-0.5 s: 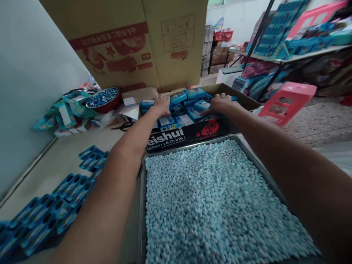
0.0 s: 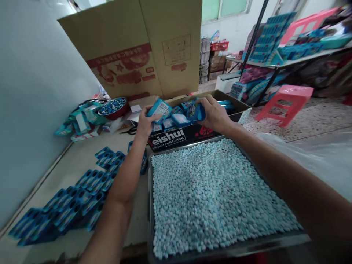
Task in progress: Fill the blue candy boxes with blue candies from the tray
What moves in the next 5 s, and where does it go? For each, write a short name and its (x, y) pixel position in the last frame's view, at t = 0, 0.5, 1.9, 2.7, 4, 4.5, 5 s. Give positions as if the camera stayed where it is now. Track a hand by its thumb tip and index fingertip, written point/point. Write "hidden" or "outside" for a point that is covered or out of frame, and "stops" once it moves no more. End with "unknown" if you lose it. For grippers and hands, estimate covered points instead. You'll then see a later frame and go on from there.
stack of blue candy boxes: (159, 111) (168, 162) (172, 181) (186, 175) (137, 189) (141, 191) (150, 193)
blue candy boxes with printed label: (195, 111) (208, 184) (184, 193) hidden hidden hidden hidden
left hand: (161, 116)/(155, 108) (176, 171)/(164, 161) (189, 206)/(169, 179) (187, 192)/(182, 179) (143, 189)/(130, 183) (141, 195)/(133, 187) (160, 203)/(146, 188)
right hand: (202, 119)/(196, 104) (212, 198)/(223, 167) (197, 210)/(196, 191) (190, 187)/(193, 170) (159, 166)/(157, 163) (181, 190)/(185, 184) (196, 231)/(194, 228)

